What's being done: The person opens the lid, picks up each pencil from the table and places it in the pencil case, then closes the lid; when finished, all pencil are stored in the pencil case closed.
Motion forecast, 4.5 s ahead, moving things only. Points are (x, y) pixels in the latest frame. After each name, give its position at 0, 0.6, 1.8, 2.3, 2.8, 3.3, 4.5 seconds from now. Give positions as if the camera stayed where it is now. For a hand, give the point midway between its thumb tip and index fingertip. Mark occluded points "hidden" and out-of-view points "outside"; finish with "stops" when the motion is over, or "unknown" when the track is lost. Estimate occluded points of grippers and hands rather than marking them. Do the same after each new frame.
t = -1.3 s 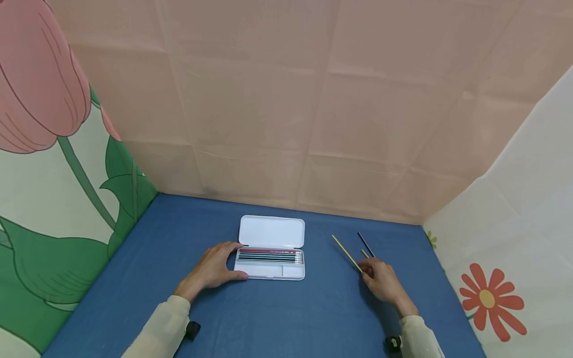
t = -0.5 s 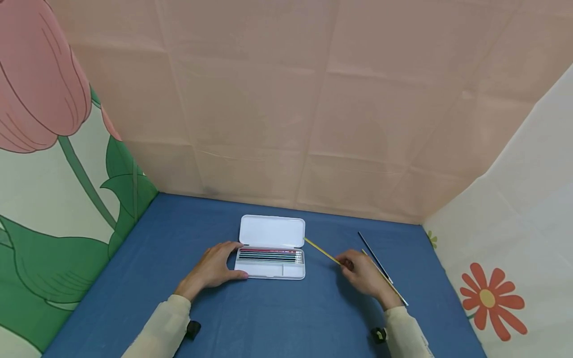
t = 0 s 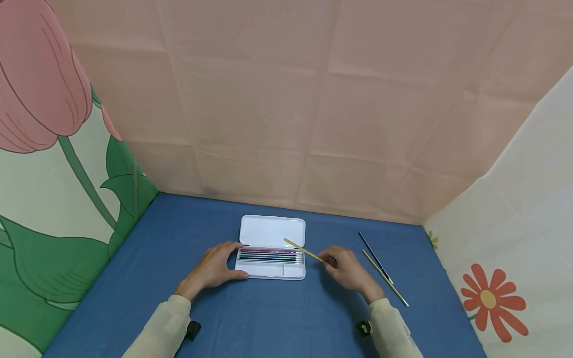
yellow pencil: (310, 254) (287, 255) (268, 258) stops
right hand: (318, 262) (297, 260) (278, 258) (277, 259) (277, 258) (277, 257) (309, 262)

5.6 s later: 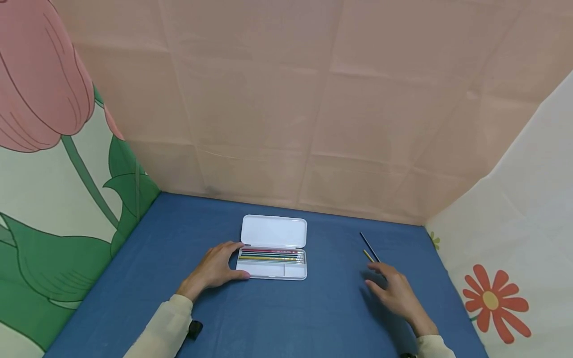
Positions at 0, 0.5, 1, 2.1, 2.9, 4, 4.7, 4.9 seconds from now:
yellow pencil: (369, 257) (369, 257) (385, 277) (371, 274) (330, 262) (278, 255) (270, 255) (271, 255)
right hand: (363, 273) (380, 282) (386, 288) (378, 286) (338, 269) (293, 257) (284, 254) (282, 254)

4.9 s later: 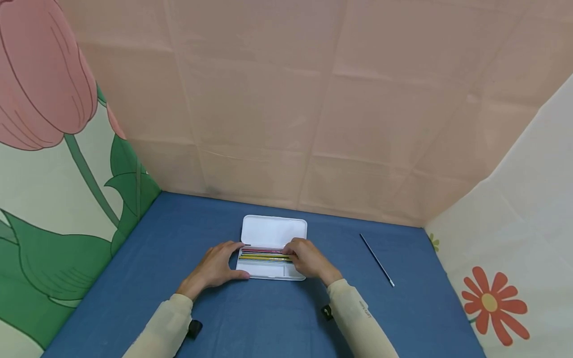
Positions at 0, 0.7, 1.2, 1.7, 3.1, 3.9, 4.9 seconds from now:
right hand: (282, 254) (280, 255) (283, 256) (304, 253) (368, 253) (374, 260) (374, 266)

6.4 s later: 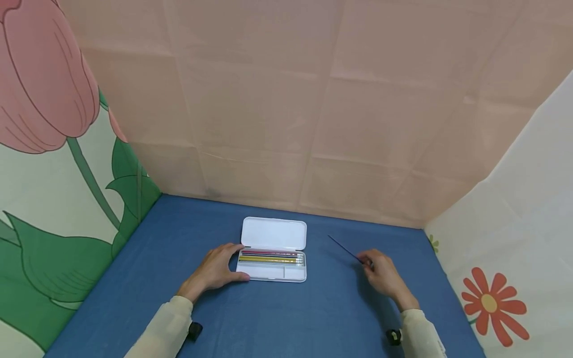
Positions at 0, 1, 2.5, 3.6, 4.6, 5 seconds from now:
dark blue pencil: (351, 254) (322, 249) (273, 254) stops
right hand: (358, 262) (330, 256) (289, 256) (277, 254) (297, 233) (305, 227)

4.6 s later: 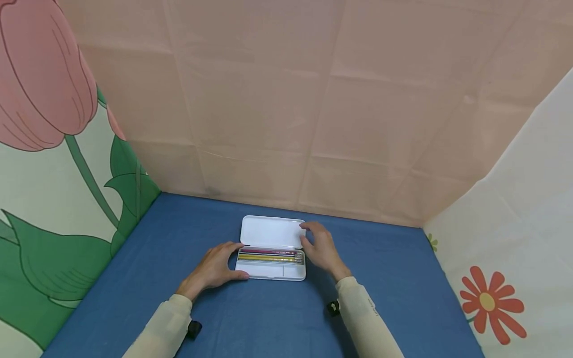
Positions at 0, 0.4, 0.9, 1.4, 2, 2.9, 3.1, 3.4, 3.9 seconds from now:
left hand: (242, 260) (242, 260) (242, 260) (239, 258) (240, 256) (243, 248) (244, 251) (246, 254) unknown
right hand: (296, 232) (304, 226) (301, 227) (299, 226) (298, 235) (293, 256) (292, 259) (291, 261) unknown

